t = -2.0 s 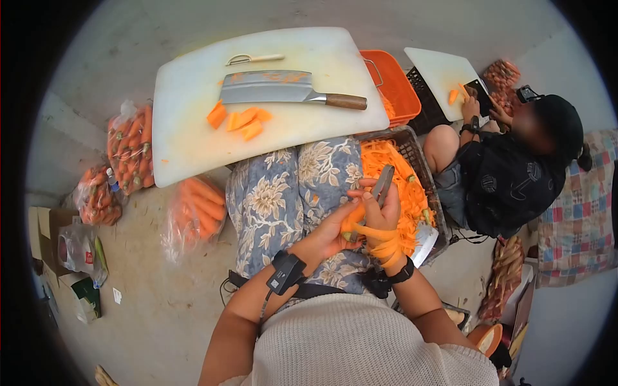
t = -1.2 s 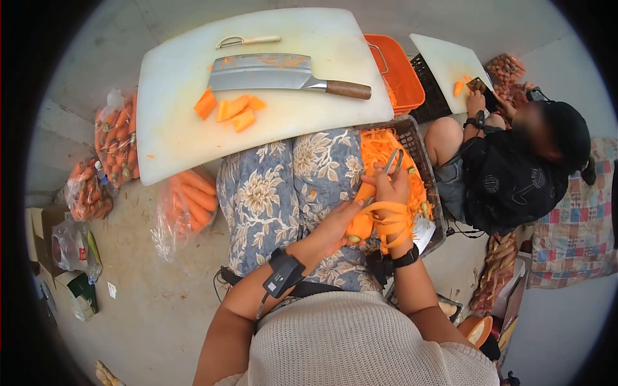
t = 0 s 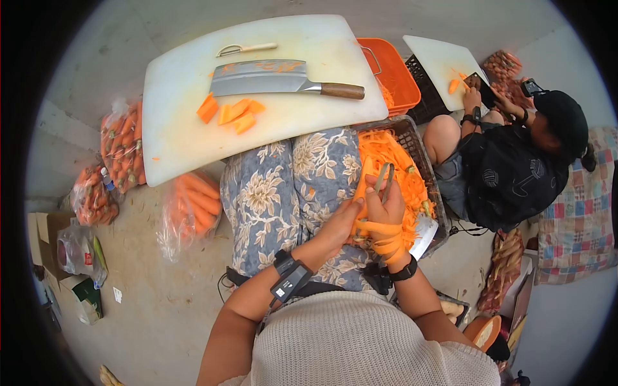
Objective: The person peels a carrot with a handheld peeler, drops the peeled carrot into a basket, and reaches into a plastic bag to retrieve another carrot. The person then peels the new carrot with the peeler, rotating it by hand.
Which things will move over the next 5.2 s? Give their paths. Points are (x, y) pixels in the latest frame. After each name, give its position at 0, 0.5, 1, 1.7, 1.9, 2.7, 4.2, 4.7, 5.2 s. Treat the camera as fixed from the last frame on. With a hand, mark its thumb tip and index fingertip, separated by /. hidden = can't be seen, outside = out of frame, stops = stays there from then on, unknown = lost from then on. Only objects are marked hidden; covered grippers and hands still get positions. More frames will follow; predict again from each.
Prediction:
large carrot: (362, 193) (361, 192) (365, 198) (362, 190) (365, 197) (367, 207) (356, 195) (356, 199) (356, 203)
metal handheld peeler: (383, 180) (384, 175) (403, 177) (377, 177) (381, 171) (389, 152) (379, 181) (375, 161) (383, 139)
left hand: (359, 201)/(368, 204) (358, 196)/(367, 203) (358, 199)/(367, 205) (360, 196)/(365, 201) (359, 200)/(364, 201) (360, 202)/(366, 207) (351, 195)/(366, 194) (345, 195)/(358, 202) (345, 189)/(361, 204)
right hand: (371, 189)/(373, 182) (373, 184)/(379, 184) (393, 181)/(393, 176) (369, 182)/(374, 185) (373, 176)/(377, 179) (380, 153)/(381, 164) (365, 193)/(370, 177) (363, 168)/(366, 170) (376, 138)/(375, 147)

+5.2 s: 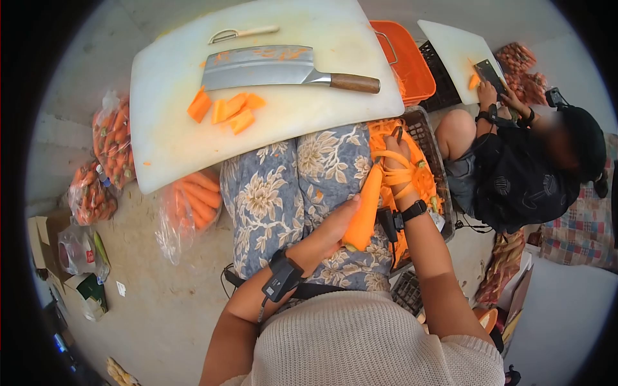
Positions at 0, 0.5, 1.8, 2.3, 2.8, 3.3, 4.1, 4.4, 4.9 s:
large carrot: (365, 208) (367, 208) (359, 190) (360, 195) (361, 205) (359, 199) (357, 188) stops
metal handheld peeler: (397, 136) (396, 154) (379, 169) (382, 151) (410, 133) (390, 205) (373, 178) (372, 173) (376, 163)
left hand: (355, 194)/(371, 209) (355, 199)/(371, 214) (348, 188)/(370, 189) (347, 189)/(368, 199) (347, 195)/(366, 212) (346, 191)/(373, 197) (348, 186)/(370, 187) stops
right hand: (388, 135)/(387, 144) (403, 141)/(399, 149) (366, 181)/(375, 174) (370, 162)/(378, 160) (397, 133)/(397, 141) (372, 214)/(384, 201) (359, 192)/(371, 185) (357, 188)/(371, 182) (365, 175)/(374, 174)

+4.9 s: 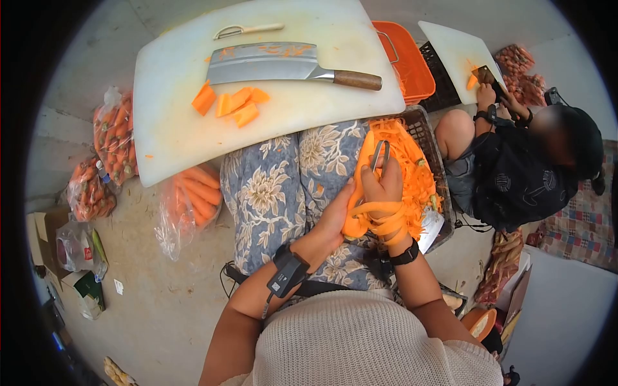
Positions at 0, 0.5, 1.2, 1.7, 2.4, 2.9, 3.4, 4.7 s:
metal handheld peeler: (379, 157) (397, 140) (380, 205) (375, 177) (374, 169) (390, 176) (378, 164) (406, 179)
left hand: (351, 179)/(371, 177) (350, 184)/(367, 197) (348, 185)/(373, 189) (350, 184)/(370, 185) (351, 178)/(371, 179) (351, 181)/(370, 180) (352, 178)/(373, 179) (350, 183)/(373, 192)
right hand: (367, 170)/(376, 169) (382, 143)/(387, 151) (366, 216)/(382, 191) (360, 191)/(374, 176) (359, 184)/(373, 179) (370, 188)/(380, 177) (367, 178)/(373, 166) (387, 186)/(396, 174)

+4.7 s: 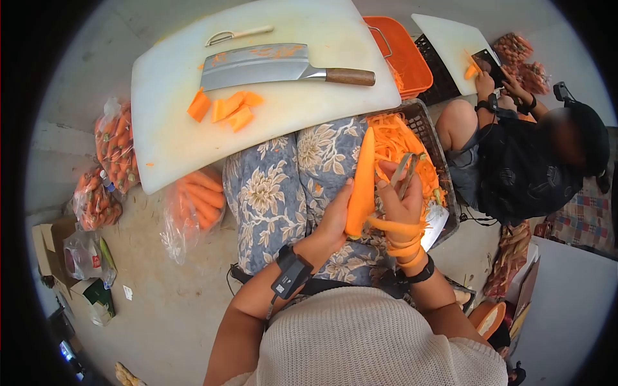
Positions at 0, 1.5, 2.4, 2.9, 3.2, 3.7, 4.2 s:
metal handheld peeler: (404, 174) (402, 159) (376, 168) (374, 154) (379, 145) (404, 124) (406, 168)
left hand: (348, 180)/(371, 188) (343, 178)/(367, 200) (349, 179)/(371, 179) (346, 175)/(369, 180) (349, 175)/(373, 191) (348, 182)/(369, 204) (353, 188)/(372, 196)
right hand: (384, 181)/(392, 169) (410, 135)/(406, 140) (363, 179)/(374, 171) (363, 165)/(375, 166) (367, 154)/(378, 159) (393, 122)/(393, 130) (392, 176)/(390, 169)

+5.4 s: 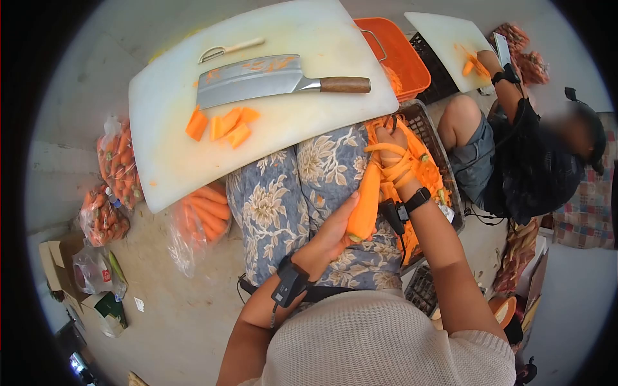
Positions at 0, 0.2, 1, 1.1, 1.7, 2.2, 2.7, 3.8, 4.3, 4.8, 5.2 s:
metal handheld peeler: (389, 124) (404, 124) (386, 187) (383, 185) (383, 162) (383, 136) (411, 164) (388, 145) (397, 130) (412, 169) (375, 190)
right hand: (378, 130)/(382, 144) (394, 126)/(395, 138) (371, 198)/(382, 189) (369, 199)/(384, 184) (373, 174)/(381, 177) (373, 145)/(381, 149) (410, 151)/(403, 154) (376, 151)/(384, 157) (387, 130)/(391, 148) (410, 159)/(406, 160) (362, 201)/(374, 185)

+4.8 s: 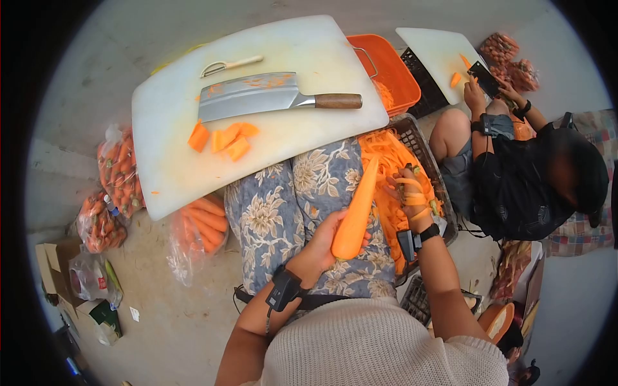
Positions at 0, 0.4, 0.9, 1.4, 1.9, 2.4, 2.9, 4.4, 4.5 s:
metal handheld peeler: (404, 180) (367, 200) (366, 175) (382, 146) (403, 193) (418, 208) (360, 197) (405, 208) (410, 213)
left hand: (343, 207)/(368, 219) (346, 210)/(365, 206) (343, 208)/(362, 218) (343, 205)/(363, 220) (338, 204)/(363, 220) (337, 204)/(363, 217) (346, 209)/(362, 203) (343, 208)/(362, 220) (344, 208)/(364, 220)
right hand: (401, 171)/(397, 172) (355, 211)/(366, 195) (355, 181)/(364, 172) (373, 145)/(373, 153) (404, 174)/(396, 180) (423, 188)/(417, 185) (348, 210)/(364, 184) (407, 191)/(403, 194) (414, 193)/(410, 196)

